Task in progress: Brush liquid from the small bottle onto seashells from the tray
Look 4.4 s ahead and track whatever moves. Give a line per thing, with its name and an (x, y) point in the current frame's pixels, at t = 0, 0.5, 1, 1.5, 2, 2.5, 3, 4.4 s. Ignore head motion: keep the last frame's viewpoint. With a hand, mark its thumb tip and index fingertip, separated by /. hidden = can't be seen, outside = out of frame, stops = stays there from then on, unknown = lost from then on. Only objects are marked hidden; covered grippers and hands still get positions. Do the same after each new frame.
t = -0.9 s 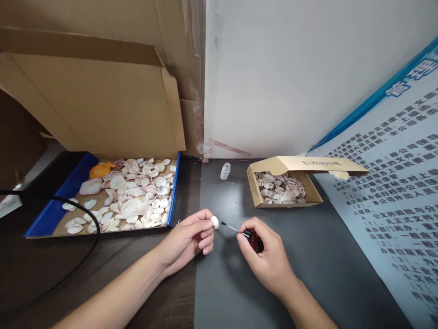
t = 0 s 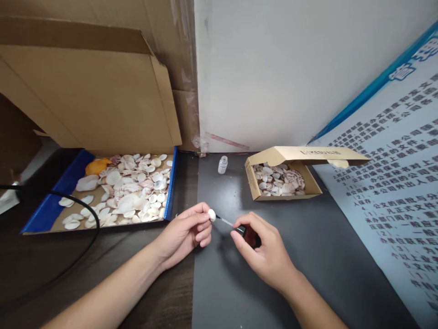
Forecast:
small white seashell: (211, 215) (211, 214) (212, 216) (213, 218) (213, 220) (214, 221) (215, 223) (221, 230)
left hand: (212, 215)/(206, 220) (212, 214)/(206, 220) (213, 216)/(210, 221) (213, 220)/(211, 223) (214, 220)/(212, 224) (216, 221)/(214, 226) (215, 224)/(214, 226) (223, 230)/(219, 235)

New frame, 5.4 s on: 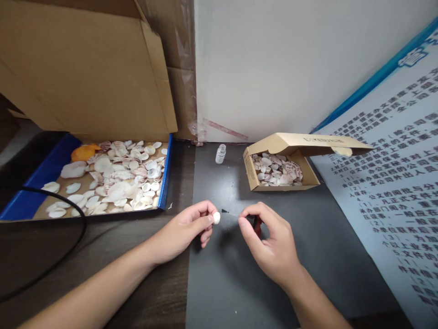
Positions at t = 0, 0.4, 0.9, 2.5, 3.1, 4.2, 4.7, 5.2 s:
black cap with applicator brush: (242, 217) (240, 221) (238, 220) (231, 197) (235, 190) (234, 197) stops
left hand: (219, 216)/(215, 223) (217, 216)/(214, 225) (216, 212)/(212, 216) (150, 178)/(147, 188) unknown
right hand: (243, 220)/(242, 226) (240, 226)/(238, 228) (237, 224)/(236, 229) (226, 203)/(234, 204) (230, 195)/(236, 207) (225, 200)/(242, 210) stops

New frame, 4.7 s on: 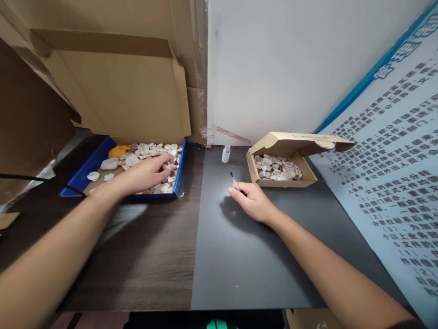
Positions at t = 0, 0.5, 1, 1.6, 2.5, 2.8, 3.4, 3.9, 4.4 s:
small pale seashell: hidden hidden (169, 159) (168, 153) (189, 169) hidden hidden hidden hidden
large pinkish scallop shell: (109, 164) (109, 164) (109, 164) (109, 164) (109, 164) (109, 164) (109, 164) (112, 162) (121, 162)
left hand: (170, 171)/(169, 170) (165, 171)/(164, 173) (172, 160)/(168, 167) (174, 157)/(170, 166) (196, 163)/(188, 173) unknown

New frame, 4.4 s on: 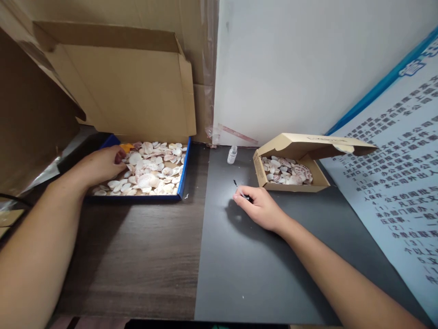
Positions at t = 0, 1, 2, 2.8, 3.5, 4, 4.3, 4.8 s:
black cap with applicator brush: (241, 192) (240, 194) (242, 195) (246, 197) (246, 187) (244, 187) (247, 183) (235, 134)
large pinkish scallop shell: (125, 161) (146, 164) (225, 207) (226, 206) (227, 206) (225, 207) (223, 210) (220, 212)
right hand: (234, 196)/(245, 206) (234, 197)/(246, 206) (234, 197)/(249, 207) (232, 197)/(240, 210) (235, 198)/(243, 210) (234, 197)/(243, 209) (242, 186)/(240, 193) (232, 134)/(235, 147)

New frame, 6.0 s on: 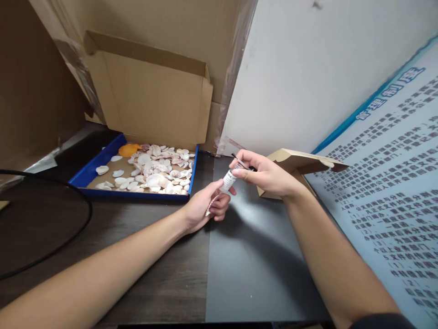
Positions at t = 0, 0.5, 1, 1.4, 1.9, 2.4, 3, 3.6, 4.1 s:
black cap with applicator brush: (244, 164) (259, 161) (255, 167) (257, 169) (254, 172) (250, 168) (243, 171) (244, 172) (241, 167)
small clear bottle with white label: (229, 179) (227, 180) (231, 185) (233, 188) (233, 189) (230, 185) (228, 188) stops
large pinkish scallop shell: (211, 206) (208, 202) (210, 205) (212, 207) (211, 209) (211, 209) (213, 223) stops
left hand: (223, 180)/(232, 194) (222, 184)/(229, 193) (224, 187)/(229, 198) (226, 189)/(228, 202) (226, 189)/(227, 200) (225, 192)/(228, 201) (237, 202)/(227, 205) stops
right hand: (232, 170)/(235, 171) (257, 155)/(258, 163) (252, 164)/(254, 171) (249, 167)/(256, 176) (255, 173)/(250, 178) (247, 169)/(233, 168) (244, 170)/(230, 170) (245, 172)/(235, 171) (239, 172)/(233, 165)

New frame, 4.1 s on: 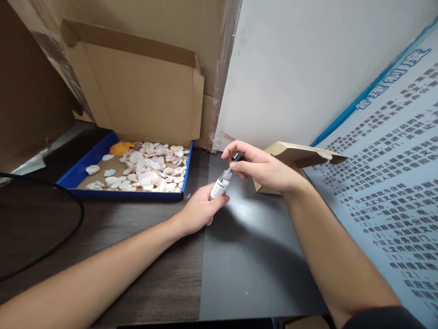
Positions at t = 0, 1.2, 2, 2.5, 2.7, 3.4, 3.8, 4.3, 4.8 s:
black cap with applicator brush: (233, 162) (225, 158) (227, 163) (225, 164) (232, 159) (243, 153) (244, 155) (236, 165) (233, 168)
right hand: (232, 167)/(225, 161) (225, 161)/(220, 154) (225, 167)/(227, 160) (231, 167)/(218, 162) (233, 163)/(218, 160) (237, 144)/(238, 149) (236, 145)/(238, 155) (225, 154)/(235, 167) (225, 152)/(234, 163)

